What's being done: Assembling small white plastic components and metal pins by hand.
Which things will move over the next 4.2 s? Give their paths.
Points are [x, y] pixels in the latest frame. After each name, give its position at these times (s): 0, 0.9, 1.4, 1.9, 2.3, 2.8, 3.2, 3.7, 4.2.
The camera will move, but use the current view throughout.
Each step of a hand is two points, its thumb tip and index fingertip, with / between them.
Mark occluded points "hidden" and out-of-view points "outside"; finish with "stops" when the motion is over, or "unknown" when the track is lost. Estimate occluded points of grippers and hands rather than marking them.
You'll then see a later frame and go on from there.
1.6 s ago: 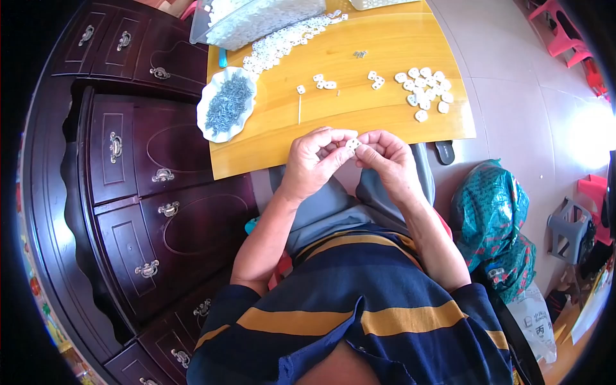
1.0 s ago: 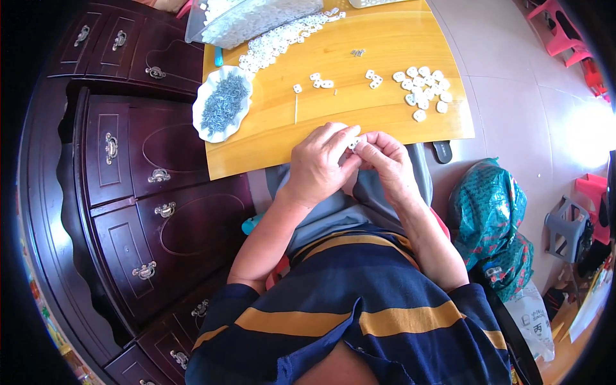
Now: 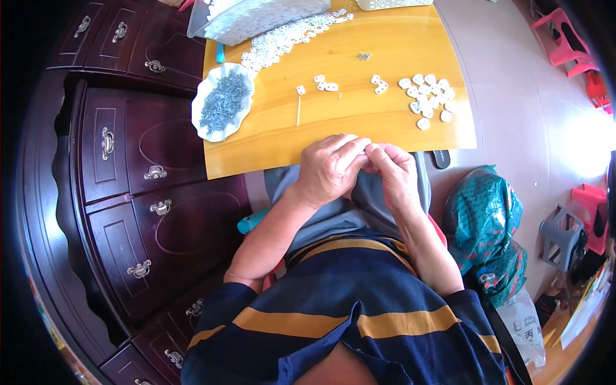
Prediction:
white square plastic assembly: hidden [368, 148] [415, 121] stops
white two-hole plastic piece: [300, 90] [300, 90] [300, 90] hidden hidden hidden [370, 156] [375, 148] [379, 139]
small metal pin: [340, 96] [340, 96] [340, 96] [340, 96] [340, 96] [340, 96] [344, 113] [348, 134] [352, 156]
left hand: [364, 155]/[366, 141] [367, 159]/[367, 133] [313, 105]/[309, 94] [313, 90]/[310, 90] [359, 152]/[355, 150] [358, 137]/[356, 127] [344, 110]/[341, 92] [347, 127]/[340, 111] [347, 158]/[346, 150]
right hand: [370, 146]/[362, 153] [379, 142]/[370, 150] [421, 115]/[422, 120] [408, 121]/[408, 121] [375, 144]/[368, 151] [373, 153]/[372, 147] [375, 150]/[373, 149] [377, 146]/[374, 146] [381, 141]/[377, 146]

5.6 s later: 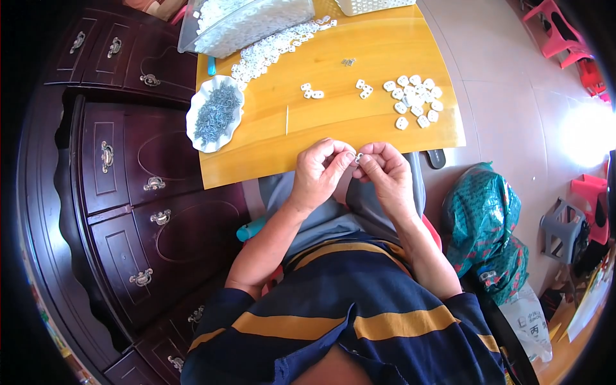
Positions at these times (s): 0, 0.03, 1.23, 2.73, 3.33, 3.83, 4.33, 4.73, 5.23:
white two-hole plastic piece: [318, 94] [318, 94] hidden [353, 148] [352, 150] [353, 151] [356, 153] stops
left hand: [350, 153]/[350, 155] [350, 153]/[350, 155] [332, 108]/[326, 109] [350, 150]/[354, 143] [352, 153]/[354, 144] [350, 150]/[356, 145] [353, 153]/[357, 146] [355, 154]/[358, 148] [362, 164]/[363, 140]

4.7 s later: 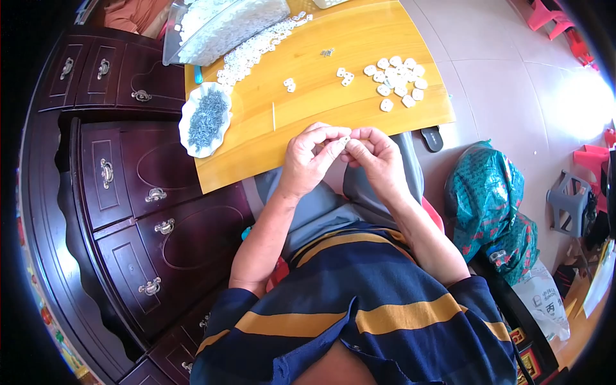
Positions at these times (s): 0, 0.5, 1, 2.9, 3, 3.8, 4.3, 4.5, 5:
bunch of white square assemblies: [395, 89] [395, 89] [395, 89] [396, 87] [396, 86] [407, 131] [410, 153] stops
left hand: [343, 142]/[346, 135] [352, 151]/[350, 127] [352, 150]/[352, 134] [407, 127]/[407, 90] [408, 128]/[408, 90] [403, 179]/[416, 152] [404, 146]/[407, 119] [393, 114]/[385, 78] [410, 191]/[419, 160]
right hand: [350, 140]/[348, 140] [357, 137]/[351, 140] [360, 137]/[348, 142] [425, 137]/[407, 133] [424, 137]/[408, 133] [424, 131]/[401, 124] [417, 135]/[404, 130] [415, 134]/[402, 131] [421, 136]/[409, 135]

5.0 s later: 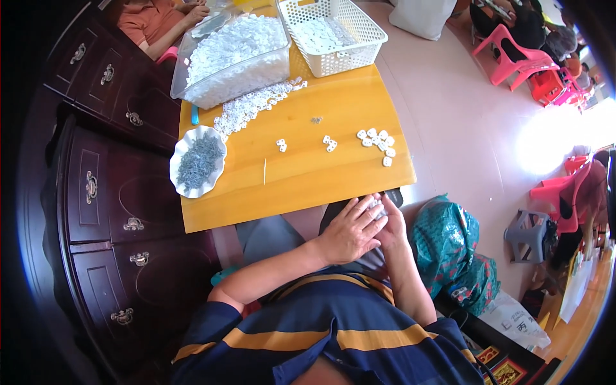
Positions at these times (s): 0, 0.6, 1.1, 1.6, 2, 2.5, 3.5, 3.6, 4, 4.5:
bunch of white square assemblies: [376, 208] [395, 71] hidden hidden hidden hidden hidden hidden hidden hidden
bunch of white square assemblies: [378, 141] [378, 141] [378, 141] [407, 144] [412, 153] [416, 162] hidden hidden hidden hidden
left hand: [377, 241]/[385, 216] [350, 238]/[353, 222] [369, 188]/[365, 147] [403, 152]/[403, 127] [432, 135]/[434, 123] [393, 165]/[394, 159] [350, 235]/[352, 231] [350, 241]/[351, 235] [346, 250]/[343, 242] [342, 246]/[340, 236]
right hand: [386, 195]/[376, 195] [421, 63]/[395, 55] [442, 131]/[418, 125] [419, 125]/[396, 117] [416, 130]/[403, 122] [419, 148]/[414, 143] [330, 156]/[342, 130] [320, 163]/[335, 133] [278, 174]/[293, 136] [268, 166]/[277, 130]

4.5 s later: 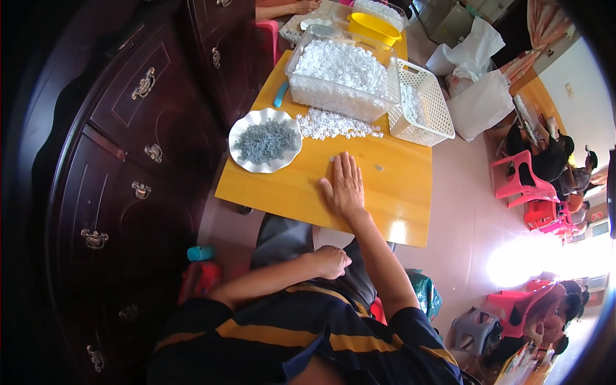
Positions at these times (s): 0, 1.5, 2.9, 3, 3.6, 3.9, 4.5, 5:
handful of white plastic pieces: hidden hidden [370, 73] [371, 72] [367, 58] [380, 50] [389, 137] [372, 150]
left hand: [342, 273]/[342, 265] [341, 177]/[346, 167] [372, 80]/[373, 68] [373, 80]/[373, 69] [370, 65]/[364, 58] [383, 56]/[376, 53] [395, 142]/[388, 141] [375, 157]/[370, 151]
right hand: [322, 179]/[343, 155] [388, 247]/[387, 246] [373, 247]/[383, 237] [374, 247]/[384, 236] [376, 244]/[383, 235] [375, 244]/[384, 234] [376, 241]/[387, 231] [375, 240]/[389, 230]

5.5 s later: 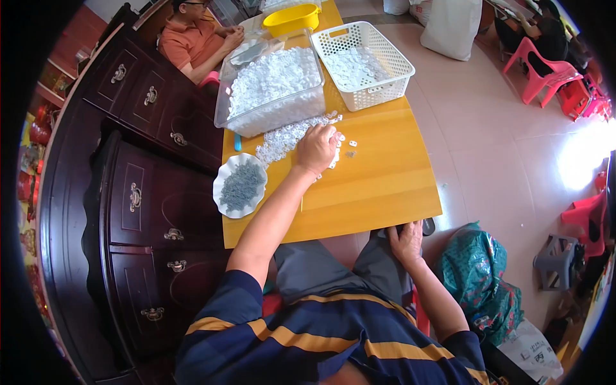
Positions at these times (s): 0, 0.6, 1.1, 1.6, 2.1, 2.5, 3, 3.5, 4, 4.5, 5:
left hand: [339, 134]/[333, 133] [392, 173]/[386, 168] [385, 168]/[382, 161] [385, 171]/[385, 163] [372, 212]/[374, 196] [376, 205]/[364, 177] [366, 203]/[352, 177] [361, 202]/[347, 179] [357, 199]/[346, 174] [349, 179]/[344, 161] [351, 169]/[348, 152]
right hand: [392, 223]/[401, 207] [391, 223]/[401, 206] [410, 213]/[415, 200] [413, 218]/[412, 207] [428, 213]/[429, 212] [466, 181]/[464, 171] [376, 164]/[365, 157] [364, 178]/[352, 171] [377, 179]/[369, 169] [398, 200]/[397, 189] [391, 204]/[390, 196]

